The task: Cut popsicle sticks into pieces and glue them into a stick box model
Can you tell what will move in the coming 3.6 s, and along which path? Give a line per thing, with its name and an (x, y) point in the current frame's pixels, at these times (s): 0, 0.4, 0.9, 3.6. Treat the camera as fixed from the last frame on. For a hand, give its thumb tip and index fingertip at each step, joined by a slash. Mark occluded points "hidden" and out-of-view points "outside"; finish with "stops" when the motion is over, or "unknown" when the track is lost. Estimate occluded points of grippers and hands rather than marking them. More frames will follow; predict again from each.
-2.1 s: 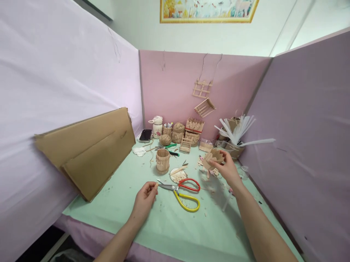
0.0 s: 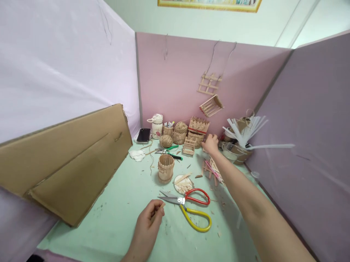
popsicle-stick basket with lattice back: (211, 98) (211, 98) (209, 99) (202, 103)
left hand: (163, 207)/(165, 208) (160, 212)/(167, 208) (161, 147)/(166, 145) (197, 98)/(200, 97)
right hand: (203, 142)/(208, 135) (217, 119)/(214, 113) (214, 110)/(210, 112) (223, 95)/(226, 93)

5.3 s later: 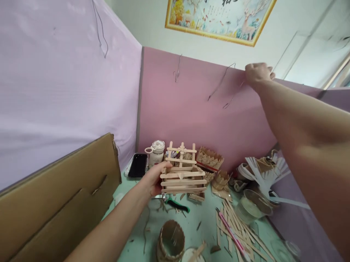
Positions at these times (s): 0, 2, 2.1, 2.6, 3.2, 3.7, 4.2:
popsicle-stick basket with lattice back: (182, 173) (229, 197) (231, 199) (247, 227) stops
wire hook: (236, 92) (346, 139) stops
left hand: (174, 168)/(177, 168) (220, 183)/(215, 176) (217, 183)/(213, 179) outside outside outside outside
right hand: (251, 64)/(247, 73) (238, 218)/(235, 209) (240, 224)/(235, 213) outside outside outside outside

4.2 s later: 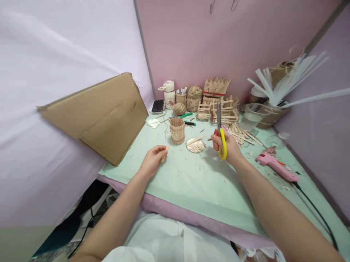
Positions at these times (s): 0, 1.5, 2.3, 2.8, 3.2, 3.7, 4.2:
scissors with red and yellow handles: (221, 135) (187, 163) (187, 163) (189, 160) (187, 162) stops
popsicle stick: (165, 152) (177, 162) (176, 162) (174, 157) stops
left hand: (168, 151)/(168, 149) (175, 156)/(174, 152) (174, 156)/(173, 154) (172, 152)/(171, 150) (171, 151)/(171, 149) (173, 154)/(173, 151) (173, 154)/(173, 152)
right hand: (211, 135)/(217, 138) (185, 165)/(192, 162) (185, 166)/(192, 163) (185, 165)/(193, 161) (187, 165)/(191, 159) (187, 166)/(191, 161) (185, 167)/(189, 164)

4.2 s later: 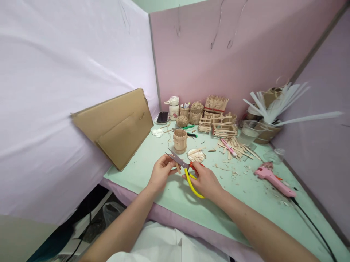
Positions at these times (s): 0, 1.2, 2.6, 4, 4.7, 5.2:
scissors with red and yellow handles: (188, 171) (190, 170) (190, 171) (189, 172) (193, 165) (193, 164)
popsicle stick: (177, 167) (175, 168) (173, 168) (172, 167) (169, 167) (171, 170)
right hand: (187, 175)/(191, 172) (185, 174)/(192, 169) (189, 174)/(192, 171) (190, 175)/(192, 174) (189, 170)/(199, 170) (188, 170)/(197, 170)

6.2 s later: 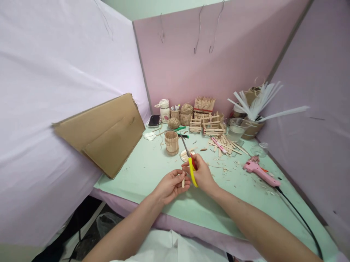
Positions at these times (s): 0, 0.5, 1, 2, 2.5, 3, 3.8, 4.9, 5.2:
scissors with red and yellow handles: (190, 159) (189, 162) (189, 161) (185, 173) (185, 174) (189, 174) (199, 166) (204, 150) (189, 166)
popsicle stick: (183, 180) (185, 180) (174, 171) (172, 167) (173, 168) (176, 169) (190, 163) (177, 158) (176, 161)
left hand: (186, 173)/(185, 174) (187, 172)/(184, 173) (176, 166)/(175, 167) (174, 162)/(173, 164) (174, 164)/(174, 165) (179, 164)/(179, 168) (192, 160)/(191, 161) (179, 162)/(179, 160) (177, 164)/(177, 162)
right hand: (184, 168)/(190, 162) (187, 168)/(190, 163) (184, 167)/(190, 165) (179, 177)/(190, 179) (179, 180)/(190, 182) (182, 179)/(194, 186) (192, 169)/(205, 178) (195, 161)/(199, 159) (190, 171)/(194, 170)

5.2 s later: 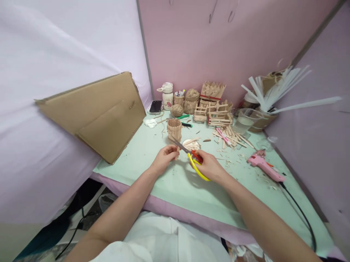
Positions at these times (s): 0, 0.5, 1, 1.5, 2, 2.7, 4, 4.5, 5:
right hand: (192, 162)/(196, 161) (188, 161)/(193, 158) (186, 166)/(192, 161) stops

